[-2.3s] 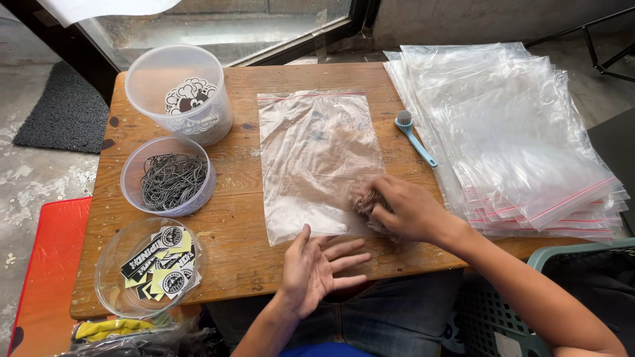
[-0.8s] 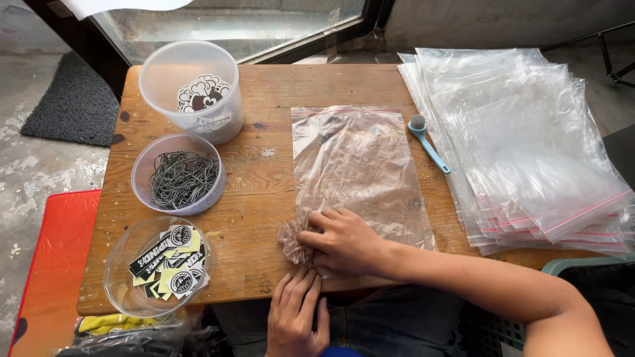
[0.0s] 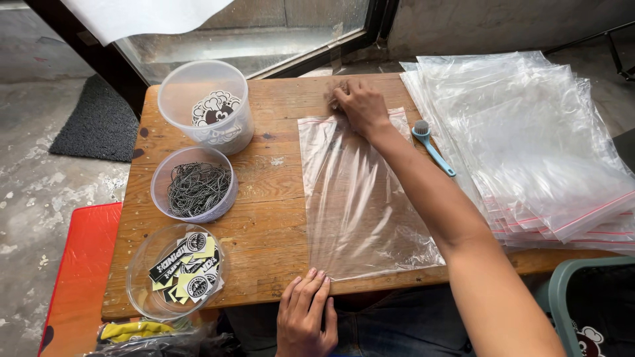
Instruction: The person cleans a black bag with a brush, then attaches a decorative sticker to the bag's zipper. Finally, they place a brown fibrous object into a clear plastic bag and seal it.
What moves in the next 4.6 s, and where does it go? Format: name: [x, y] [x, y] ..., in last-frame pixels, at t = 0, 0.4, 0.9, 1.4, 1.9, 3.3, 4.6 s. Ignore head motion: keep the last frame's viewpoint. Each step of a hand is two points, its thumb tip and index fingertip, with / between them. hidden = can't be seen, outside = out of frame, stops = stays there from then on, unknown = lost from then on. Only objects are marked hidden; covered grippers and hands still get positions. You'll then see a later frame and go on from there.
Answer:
clear zip bag with red seal: [363, 196] [361, 199] [360, 193] [349, 185] [349, 189] [356, 194] [356, 194]
crumpled brown fibrous wad: [339, 96] [332, 179] [344, 218] [354, 149] [380, 104] [429, 208] [322, 236]
left hand: [329, 297]/[330, 279] [326, 280]/[324, 269] [332, 250]/[332, 239] [331, 250]/[336, 234] [329, 251]/[334, 237] [365, 246]/[351, 206] [320, 250]/[309, 209]
right hand: [345, 98]/[340, 94] [334, 177]/[326, 172] [350, 238]/[346, 225] [360, 154]/[355, 149] [388, 108]/[379, 97] [436, 219]/[427, 202] [324, 255]/[329, 251]

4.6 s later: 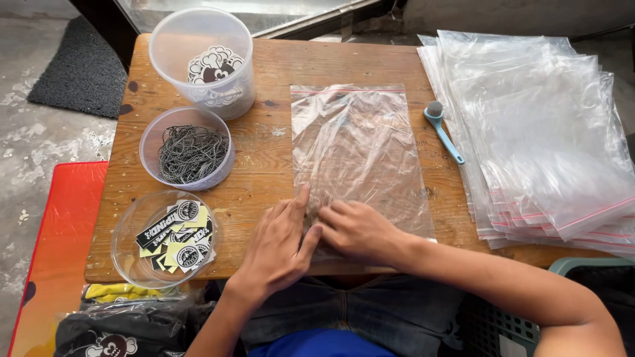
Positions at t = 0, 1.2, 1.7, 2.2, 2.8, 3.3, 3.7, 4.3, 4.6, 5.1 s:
crumpled brown fibrous wad: [321, 213] [297, 108] [303, 144] [388, 73] [369, 145] [398, 109] [332, 165] [306, 115] [304, 86] [352, 70]
left hand: [319, 228]/[310, 184] [326, 225]/[316, 235] [331, 213]/[322, 198] [331, 217]/[325, 193] stops
right hand: [322, 232]/[327, 229] [302, 99]/[297, 96] [299, 144]/[303, 124] [389, 72]/[387, 62] [359, 149]/[363, 133] [395, 114]/[393, 107] [322, 171]/[337, 159] [302, 123]/[305, 113] [300, 94]/[307, 83] [349, 69]/[353, 63]

